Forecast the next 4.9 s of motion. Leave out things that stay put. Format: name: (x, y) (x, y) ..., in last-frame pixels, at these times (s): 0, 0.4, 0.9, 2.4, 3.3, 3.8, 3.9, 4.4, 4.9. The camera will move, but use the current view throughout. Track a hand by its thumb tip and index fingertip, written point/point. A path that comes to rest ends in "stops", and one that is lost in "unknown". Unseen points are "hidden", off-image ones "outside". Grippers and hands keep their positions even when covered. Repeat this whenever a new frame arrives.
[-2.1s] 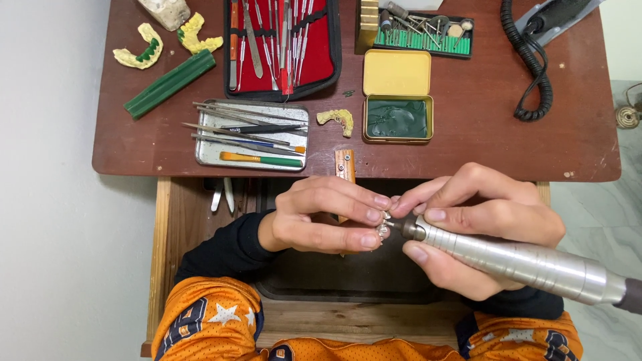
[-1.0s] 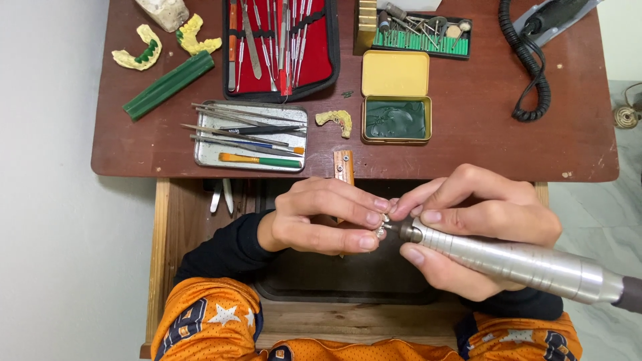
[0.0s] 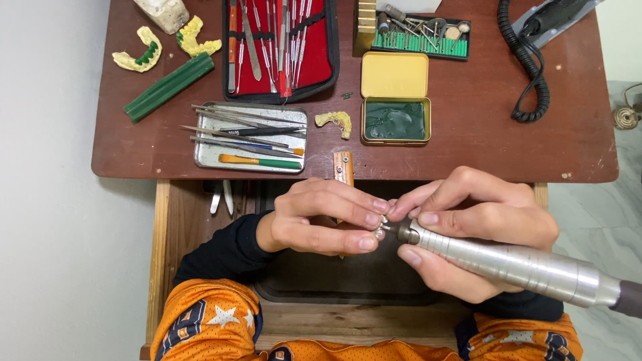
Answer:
silver rotary tool handpiece: (512, 265) (511, 258) (515, 259) (520, 254) (521, 261) (514, 266) (517, 269) (509, 272) (510, 278)
right hand: (404, 249)/(425, 227) (404, 247)/(426, 226) (406, 247)/(427, 228) (411, 248)/(434, 225) (421, 255)/(446, 226) (407, 252)/(430, 228) (407, 252)/(427, 228) (404, 253)/(425, 229) (403, 256)/(425, 236)

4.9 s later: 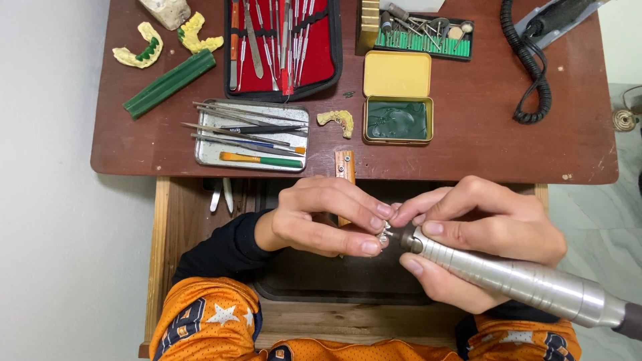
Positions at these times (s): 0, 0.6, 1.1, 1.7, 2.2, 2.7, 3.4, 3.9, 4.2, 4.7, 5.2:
silver rotary tool handpiece: (514, 279) (527, 269) (527, 269) (528, 269) (526, 270) (528, 276) (526, 276) (524, 269) (521, 259) (513, 260) (516, 257)
silver dental grill: (384, 234) (373, 213) (381, 223) (379, 224) (380, 226) (380, 227) (377, 226) (372, 223) (372, 222) (375, 221) (377, 225)
left hand: (385, 244)/(377, 246) (372, 227)/(357, 201) (373, 234)/(372, 206) (371, 232)/(373, 209) (372, 236)/(372, 206) (374, 238)/(373, 211) (371, 235)/(371, 210) (368, 240)/(366, 209) (374, 245)/(371, 206) (380, 244)/(372, 210) (380, 246)/(379, 212)
right hand: (406, 256)/(428, 236) (430, 256)/(461, 229) (433, 252)/(469, 227) (437, 256)/(468, 228) (433, 259)/(464, 230) (431, 264)/(460, 235) (428, 265)/(457, 236) (434, 258)/(461, 229) (434, 253)/(460, 226) (420, 254)/(445, 225) (416, 252)/(442, 222)

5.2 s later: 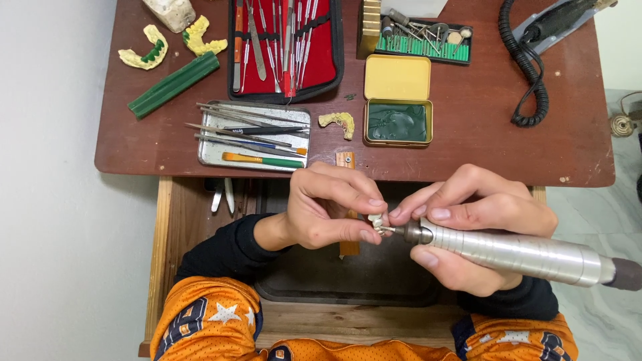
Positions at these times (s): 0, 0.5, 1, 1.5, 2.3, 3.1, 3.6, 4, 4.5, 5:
silver rotary tool handpiece: (512, 254) (510, 255) (504, 250) (504, 234) (509, 224) (505, 241) stops
silver dental grill: (377, 224) (378, 225) (379, 226) (382, 222) (381, 230) (378, 241) stops
left hand: (380, 244)/(379, 211) (379, 244)/(379, 212) (378, 244)/(380, 212) (381, 242)/(384, 206) (384, 253)/(379, 218) (381, 256)/(373, 235) (383, 259)/(374, 244) (378, 252)/(374, 244) stops
right hand: (415, 250)/(440, 220) (415, 249)/(437, 220) (415, 251)/(435, 218) (416, 242)/(435, 211) (442, 237)/(448, 206) (427, 253)/(438, 222) (433, 255)/(445, 225) stops

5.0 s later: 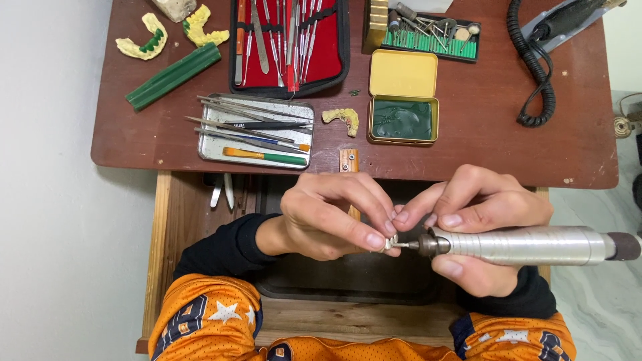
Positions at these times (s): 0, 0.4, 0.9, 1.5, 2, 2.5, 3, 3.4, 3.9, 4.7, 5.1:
silver rotary tool handpiece: (518, 245) (516, 246) (516, 243) (518, 241) (514, 233) (511, 232) (517, 231) (514, 234) (515, 234) (520, 231) (518, 229)
left hand: (386, 251)/(379, 244) (388, 248)/(381, 236) (395, 250)/(382, 237) (396, 249)/(388, 233) (399, 249)/(391, 226) (394, 256)/(391, 225) (392, 260)/(395, 226) (392, 257)/(396, 226) (391, 258)/(394, 226) (393, 258)/(393, 231) (392, 263)/(386, 238)

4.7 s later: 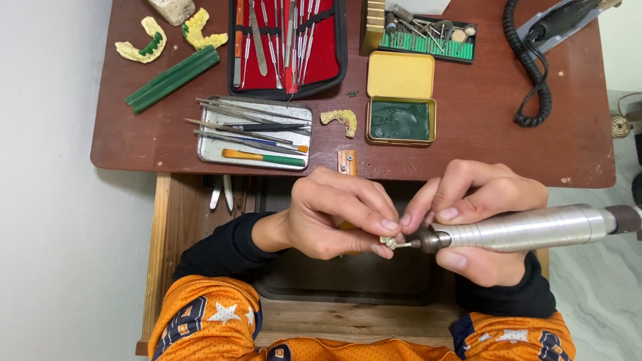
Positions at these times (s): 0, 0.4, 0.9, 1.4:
left hand: (391, 257)/(391, 230) (390, 262)/(384, 238) (387, 260)/(386, 241) (391, 254)/(378, 241)

